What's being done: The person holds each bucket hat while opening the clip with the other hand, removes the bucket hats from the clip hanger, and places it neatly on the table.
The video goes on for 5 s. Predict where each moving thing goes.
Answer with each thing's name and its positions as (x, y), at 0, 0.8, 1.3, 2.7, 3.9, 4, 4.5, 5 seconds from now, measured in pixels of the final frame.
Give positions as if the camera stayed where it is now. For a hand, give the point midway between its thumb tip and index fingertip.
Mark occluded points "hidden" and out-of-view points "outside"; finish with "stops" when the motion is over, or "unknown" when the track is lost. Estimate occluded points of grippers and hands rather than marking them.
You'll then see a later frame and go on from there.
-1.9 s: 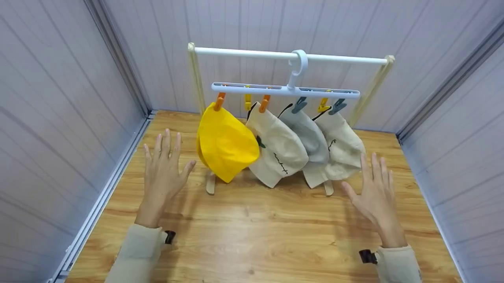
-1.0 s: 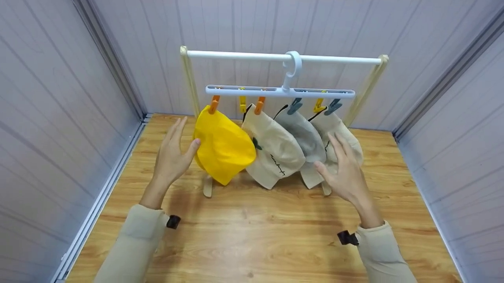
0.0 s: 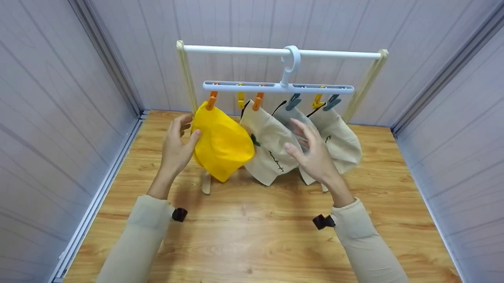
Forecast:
yellow bucket hat: (221, 142) (222, 144) (224, 148) (225, 155) (224, 154) stops
left hand: (193, 122) (194, 123) (198, 128) (201, 131) stops
right hand: (285, 130) (267, 127) (249, 120) (211, 103) (208, 101) stops

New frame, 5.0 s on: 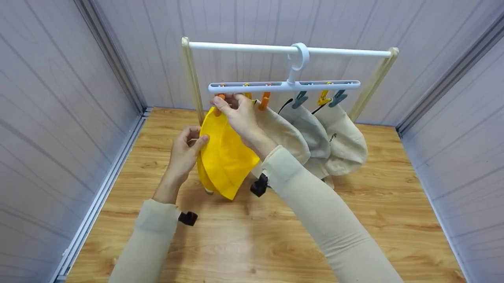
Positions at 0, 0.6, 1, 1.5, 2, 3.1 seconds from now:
left hand: (204, 132) (203, 134) (202, 136) (200, 137) (199, 138) (196, 141)

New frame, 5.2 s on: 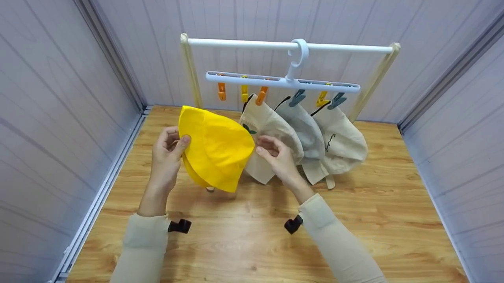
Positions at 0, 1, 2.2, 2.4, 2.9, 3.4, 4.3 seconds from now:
yellow bucket hat: (216, 149) (217, 150) (195, 161) (190, 166) (182, 177) (177, 186) (174, 190)
left hand: (185, 132) (184, 135) (157, 158) (152, 164) (141, 178) (137, 191) (138, 197)
right hand: (255, 142) (243, 169) (236, 166) (231, 168) (219, 173) (212, 179) (210, 182)

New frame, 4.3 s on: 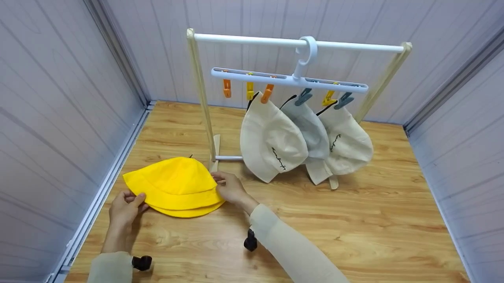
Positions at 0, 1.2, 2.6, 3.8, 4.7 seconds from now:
left hand: (140, 193) (130, 185) (226, 123) (248, 105) (248, 110)
right hand: (212, 179) (224, 171) (284, 112) (286, 109) (280, 104)

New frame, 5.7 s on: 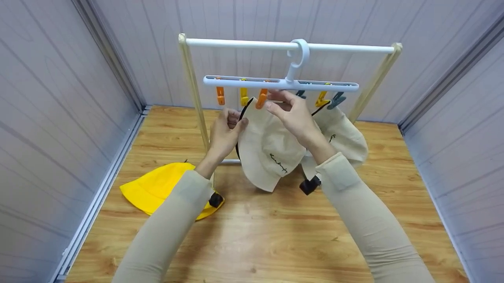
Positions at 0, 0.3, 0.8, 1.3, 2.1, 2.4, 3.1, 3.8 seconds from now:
beige bucket hat with black script: (269, 146) (269, 146) (269, 147) (270, 147) (269, 147) (267, 150) (264, 154) (260, 156)
left hand: (241, 117) (241, 118) (241, 118) (242, 120) (244, 123) (244, 125) (241, 128) (237, 131)

